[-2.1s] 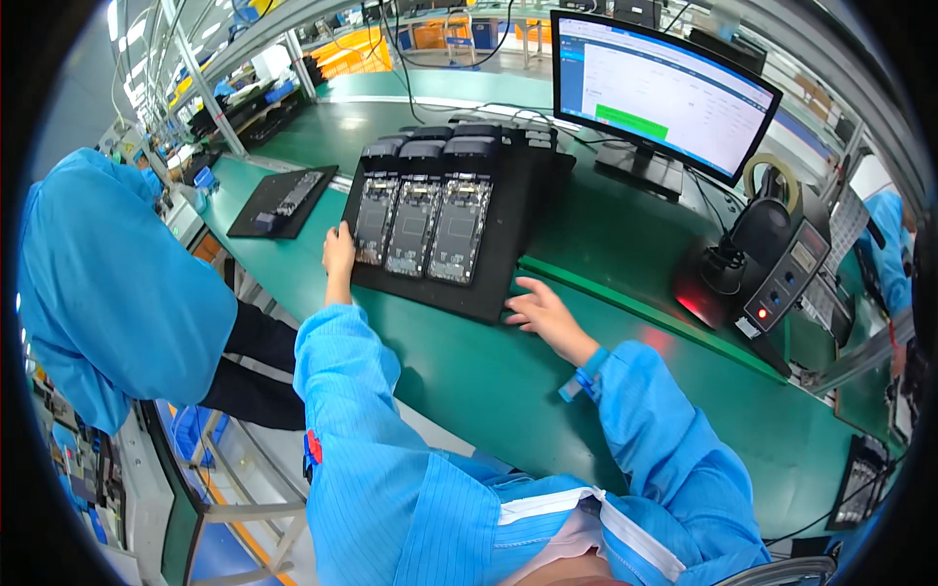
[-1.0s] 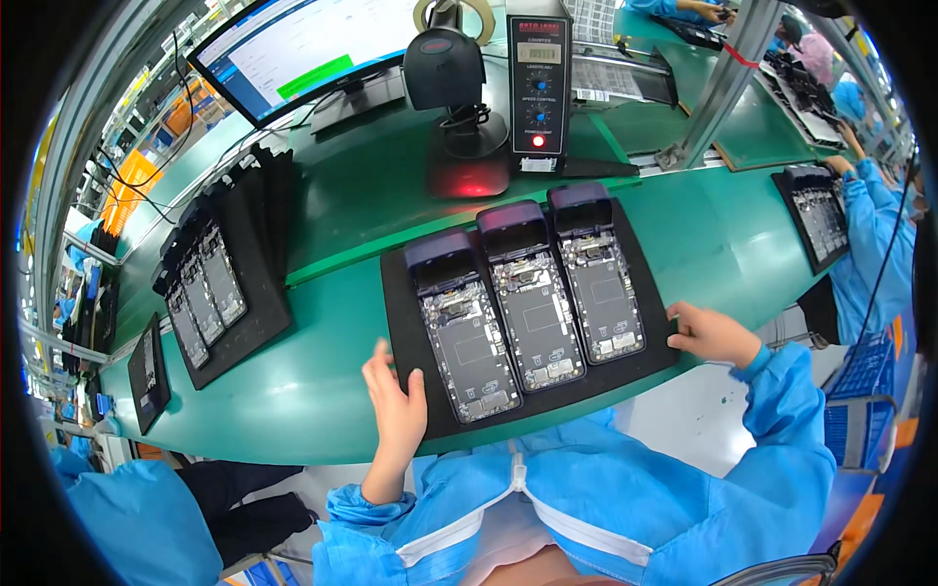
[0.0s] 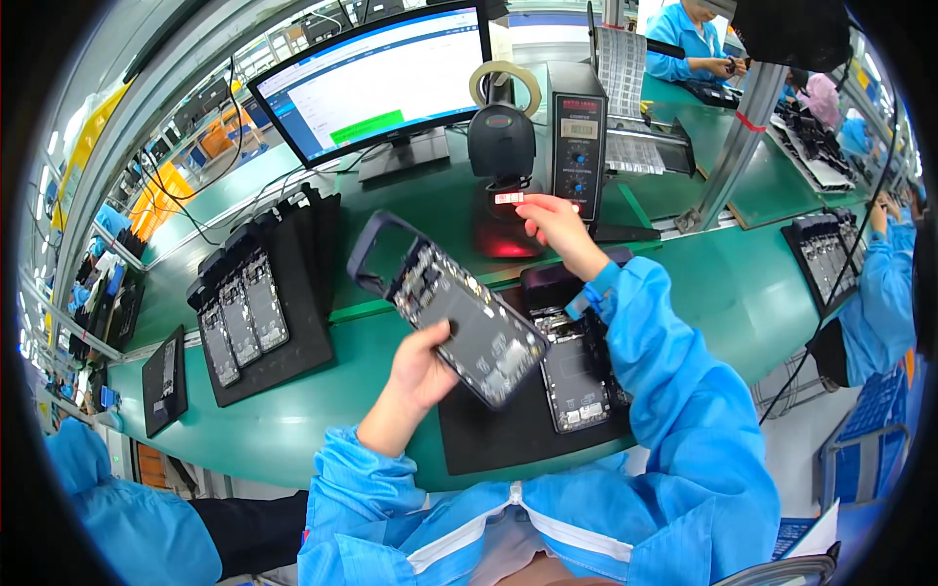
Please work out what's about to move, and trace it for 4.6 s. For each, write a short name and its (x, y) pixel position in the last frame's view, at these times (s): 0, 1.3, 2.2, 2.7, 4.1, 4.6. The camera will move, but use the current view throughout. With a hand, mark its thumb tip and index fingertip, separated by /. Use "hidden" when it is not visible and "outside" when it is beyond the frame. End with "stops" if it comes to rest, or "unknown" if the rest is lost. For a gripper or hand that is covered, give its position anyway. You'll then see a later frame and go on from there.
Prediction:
open purple handheld terminal: (451, 311) (473, 321) (482, 376) (476, 371) stops
open purple handheld terminal: (567, 355) (567, 355) (567, 355) (567, 355) (427, 236) (515, 296)
white barcode label: (509, 198) (509, 313) (474, 287) (455, 291) stops
white barcode label: hidden hidden hidden hidden (619, 206) (546, 278)
left hand: (446, 324)/(470, 295) (488, 349)/(484, 327) (482, 388)/(442, 336) (555, 394)/(530, 340) (442, 235)/(450, 225) (527, 327)/(528, 323)
right hand: (521, 206)/(516, 210) (504, 333)/(507, 308) (680, 173)/(668, 180) (655, 166)/(649, 179) (614, 177)/(617, 190) (541, 288)/(549, 268)

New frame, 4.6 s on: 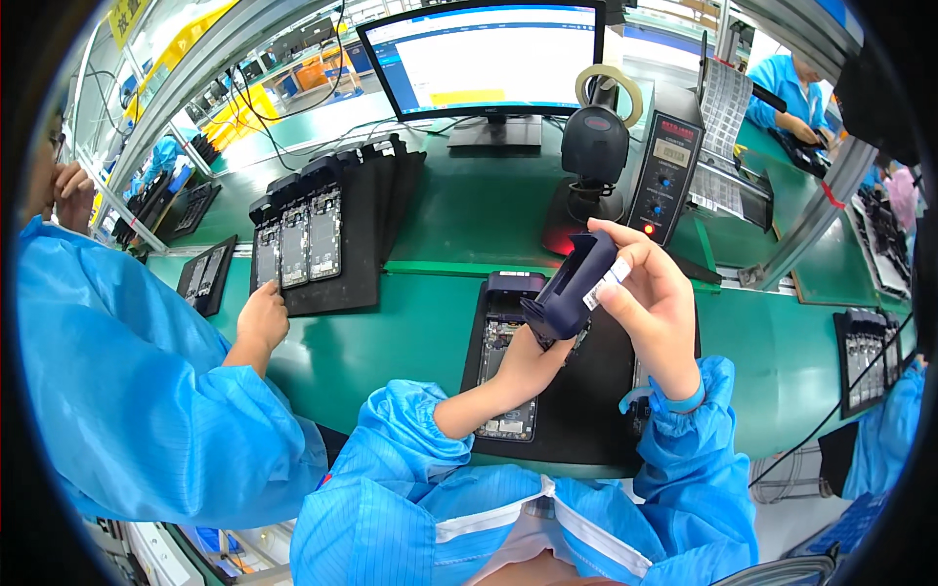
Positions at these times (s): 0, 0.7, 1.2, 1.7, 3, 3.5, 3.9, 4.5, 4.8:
open purple handheld terminal: (572, 293) (577, 350) (567, 324) (578, 341) (580, 376) stops
open purple handheld terminal: (645, 374) (645, 374) (645, 374) (645, 374) (646, 347) (602, 360) (559, 311) (509, 211) (593, 296)
white barcode label: (607, 283) (669, 228) (641, 306) (614, 338) (584, 286) stops
white barcode label: hidden hidden hidden hidden hidden (695, 200) (582, 205) (690, 226) (658, 341)
left hand: (572, 328)/(574, 325) (581, 373)/(580, 330) (566, 362)/(555, 336) (574, 377)/(573, 351) (606, 414)/(585, 333) (616, 405)/(623, 379) (577, 355)/(588, 322) (528, 219)/(531, 212) (597, 327)/(597, 260)
right hand: (599, 290)/(612, 274) (672, 221)/(667, 216) (644, 310)/(646, 294) (606, 336)/(620, 287) (630, 302)/(636, 271) (713, 203)/(709, 209) (599, 217)/(589, 213) (699, 200)/(691, 218) (628, 376)/(658, 312)

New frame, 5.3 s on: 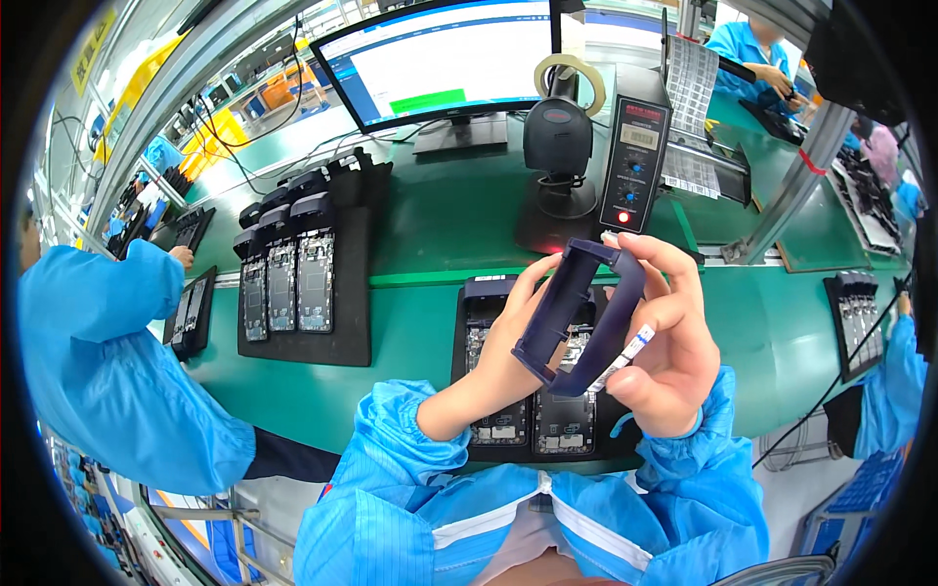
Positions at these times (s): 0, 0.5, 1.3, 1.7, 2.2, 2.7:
black foam tray: (561, 374) (561, 374) (561, 374) (561, 374) (562, 375) (724, 386)
open purple handheld terminal: (492, 362) (492, 362) (492, 362) (492, 362) (500, 371) (691, 352)
open purple handheld terminal: (564, 381) (564, 381) (564, 381) (564, 381) (562, 353) (734, 387)
open purple handheld terminal: (580, 318) (571, 354) (661, 385) (660, 389) (629, 370) (760, 419)
white barcode label: (490, 278) (490, 278) (490, 278) (490, 278) (499, 286) (746, 275)
white barcode label: (562, 282) (562, 282) (562, 282) (562, 282) (565, 287) (774, 316)
white barcode label: (621, 359) (571, 391) (666, 302) (664, 307) (624, 291) (803, 350)
left hand: (562, 342)/(579, 280) (593, 389)/(602, 316) (485, 408)/(467, 365) (483, 411)/(467, 367) (459, 409)/(439, 358) (661, 355)/(658, 321)
right hand: (590, 389)/(626, 332) (567, 420)/(585, 325) (672, 387)/(681, 367) (668, 387)/(676, 369) (680, 390)/(715, 356) (788, 440)/(793, 424)

